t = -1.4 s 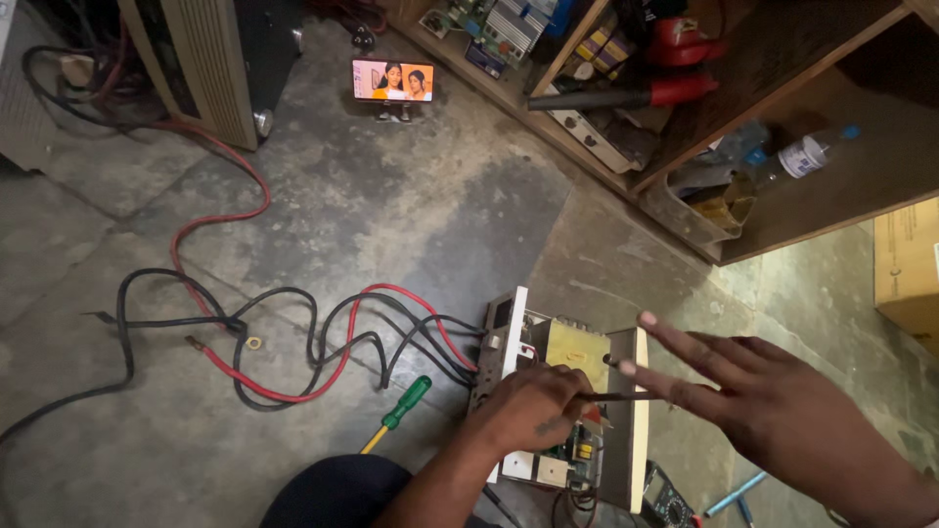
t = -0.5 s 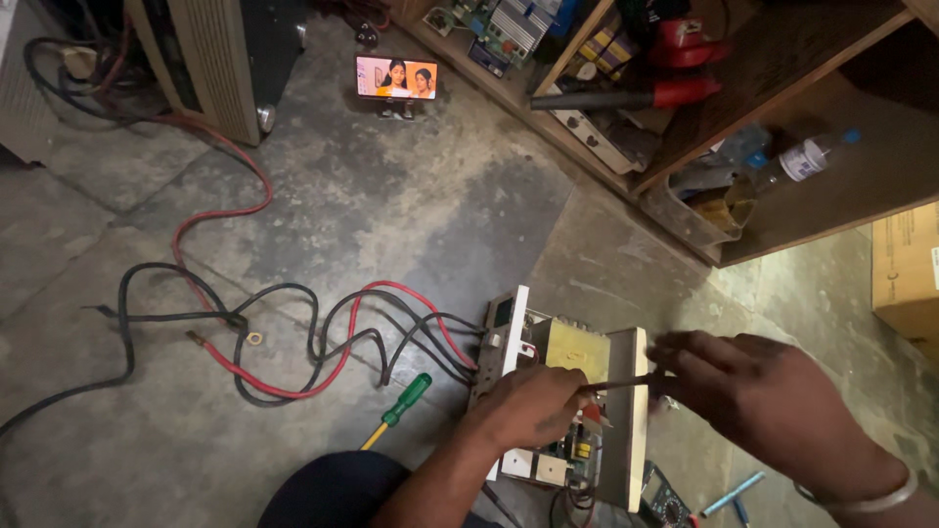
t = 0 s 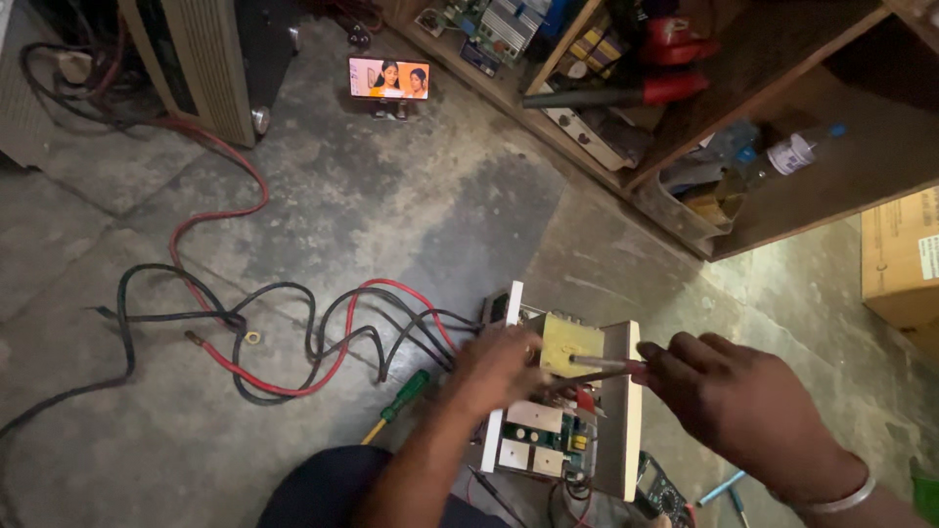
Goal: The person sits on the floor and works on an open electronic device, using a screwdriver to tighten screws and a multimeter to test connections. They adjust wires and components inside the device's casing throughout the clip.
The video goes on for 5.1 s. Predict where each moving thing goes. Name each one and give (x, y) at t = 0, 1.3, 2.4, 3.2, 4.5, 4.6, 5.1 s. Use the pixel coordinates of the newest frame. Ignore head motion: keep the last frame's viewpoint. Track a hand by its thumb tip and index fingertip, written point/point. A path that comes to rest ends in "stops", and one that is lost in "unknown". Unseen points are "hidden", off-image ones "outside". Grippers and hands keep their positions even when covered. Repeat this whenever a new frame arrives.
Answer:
T-handle socket wrench with red tape: (593, 377) (588, 383) (596, 381) (806, 355) (618, 347) stops
left hand: (552, 372)/(543, 345) (493, 406)/(495, 397) (486, 378)/(482, 326) (504, 369)/(498, 358) (508, 414)/(504, 394) (510, 415)/(501, 394) (502, 418)/(508, 385)
right hand: (653, 390)/(649, 361) (605, 382)/(583, 379) (610, 373)/(614, 369) (900, 422)/(869, 405) (626, 406)/(618, 412) (622, 410)/(617, 415) (620, 408)/(622, 421)

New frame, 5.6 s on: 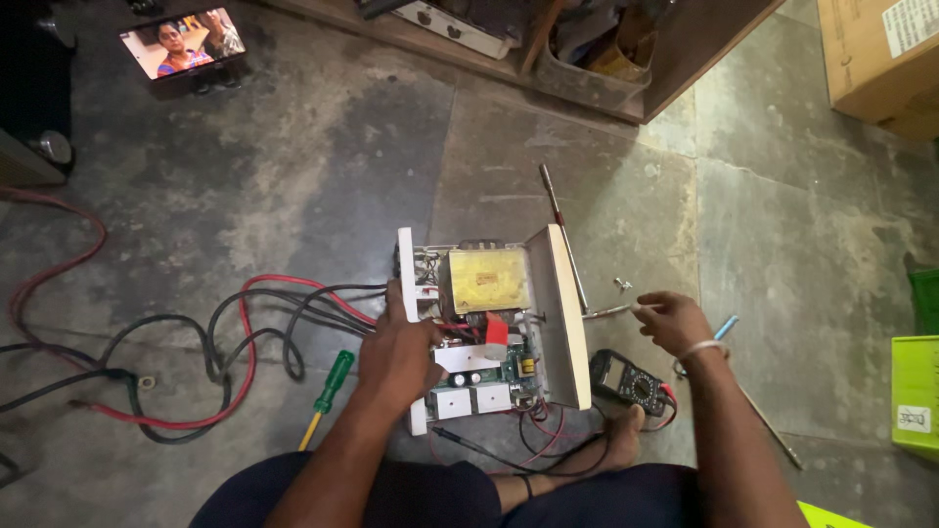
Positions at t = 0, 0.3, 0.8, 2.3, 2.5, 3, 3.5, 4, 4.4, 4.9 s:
left hand: (438, 375)/(439, 342) (441, 358)/(437, 336) (439, 340)/(440, 326) (459, 347)/(456, 331) (461, 349)/(454, 336) (462, 345)/(463, 331) (462, 338)/(460, 326) (456, 344)/(457, 330) (453, 350)/(459, 335) (452, 350)/(461, 337)
right hand: (632, 305)/(638, 299) (585, 350)/(582, 335) (529, 397)/(527, 340) (475, 384)/(505, 370) (479, 379)/(502, 368) (471, 387)/(497, 384) (474, 382)/(496, 374) (483, 389)/(491, 377) (485, 408)/(469, 350) (661, 296)/(660, 288)

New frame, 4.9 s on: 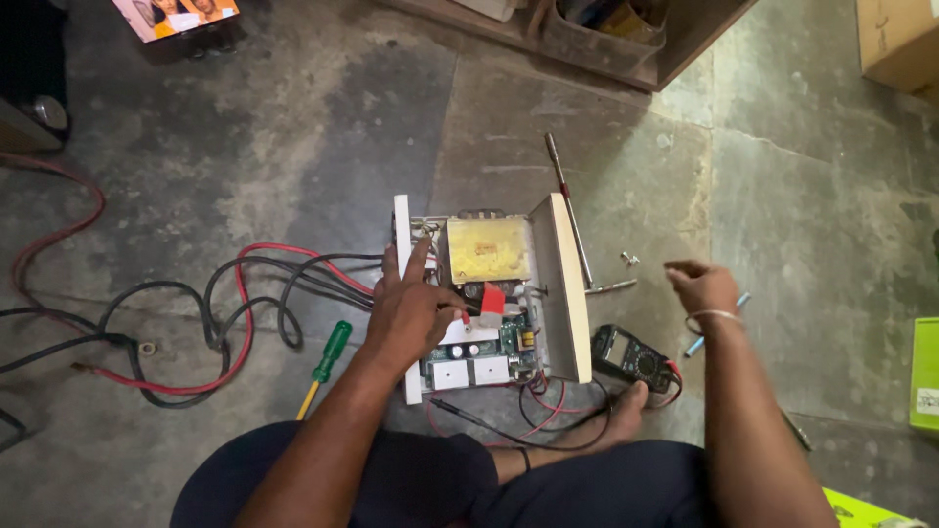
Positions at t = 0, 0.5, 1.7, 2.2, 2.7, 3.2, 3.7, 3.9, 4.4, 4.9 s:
small metal bolt: (628, 258) hidden (643, 235) hidden hidden hidden hidden hidden hidden hidden
right hand: (669, 270)/(669, 262) (632, 264)/(635, 258) (660, 236)/(655, 232) (491, 342)/(486, 329) (486, 342)/(477, 321) (469, 339)/(464, 325) (471, 341)/(465, 328) (475, 341)/(465, 323) (466, 336)/(471, 322) (460, 331)/(470, 309)

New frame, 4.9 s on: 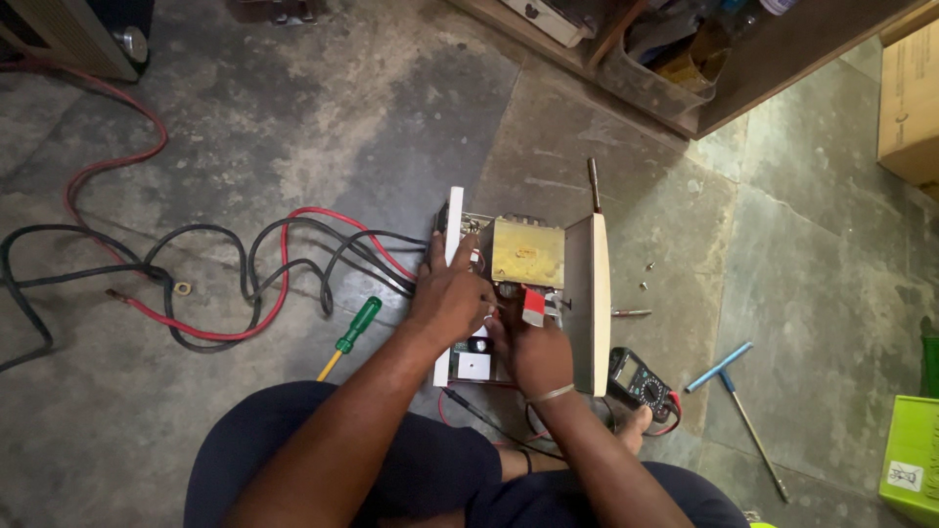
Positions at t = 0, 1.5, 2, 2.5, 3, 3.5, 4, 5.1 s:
right hand: (489, 325)/(501, 306) (498, 337)/(506, 322) (492, 331)/(501, 319) (489, 328)/(501, 313) (488, 335)/(503, 316) (491, 331)/(503, 317) (486, 342)/(504, 332) (492, 340)/(503, 324)

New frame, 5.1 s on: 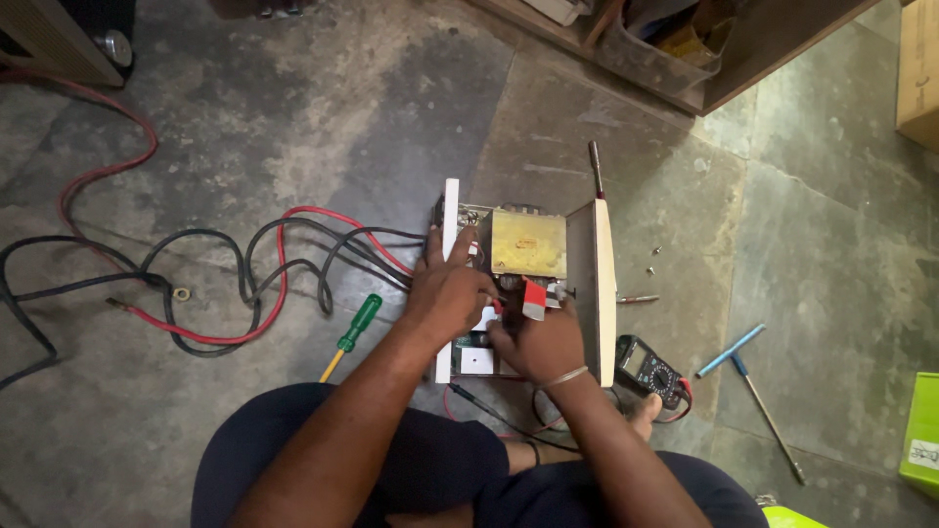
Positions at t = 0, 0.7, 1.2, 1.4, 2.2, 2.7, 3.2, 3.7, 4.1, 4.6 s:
open white inverter with yellow transformer: (524, 289) (523, 289) (523, 288) (524, 287) (525, 287) (526, 280) (540, 290) (547, 311) (557, 310) (557, 310)
left hand: (485, 303)/(494, 294) (487, 304)/(494, 294) (474, 303)/(484, 289) (468, 306)/(482, 293) (481, 305)/(487, 279) (479, 298)/(484, 283) (516, 272)/(523, 257) (532, 353)/(535, 310) (507, 336)/(519, 312) (534, 340)/(541, 309)
right hand: (493, 329)/(504, 312) (492, 326)/(505, 307) (492, 321)/(509, 315) (493, 317)/(504, 305) (693, 277)/(691, 274) (647, 265)/(646, 260) (678, 290)/(674, 276) (594, 339)/(589, 324) (608, 331)/(604, 321) (571, 365)/(587, 298)

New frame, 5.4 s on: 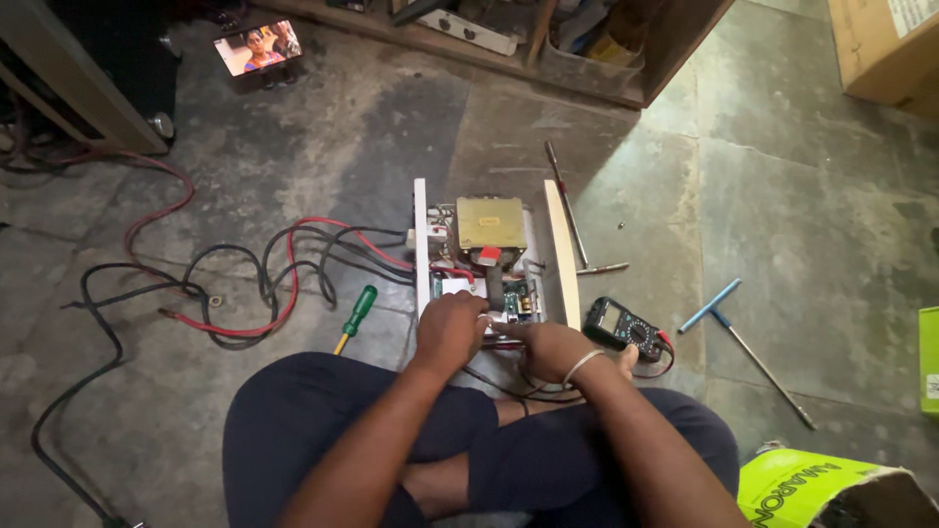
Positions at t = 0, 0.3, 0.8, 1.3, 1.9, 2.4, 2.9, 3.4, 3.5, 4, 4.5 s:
left hand: (489, 322)/(485, 312) (491, 319)/(483, 311) (490, 317)/(484, 310) (488, 316)/(482, 312) (485, 315)/(481, 314) (486, 302)/(479, 302) (493, 307)/(482, 309) stops
right hand: (525, 358)/(497, 329) (532, 318)/(523, 307) (513, 323)/(510, 311) (501, 323)/(497, 313) (495, 323)/(493, 314) (496, 323)/(496, 313) (512, 327)/(513, 323) (499, 326)/(499, 318) (493, 326)/(493, 317) stops

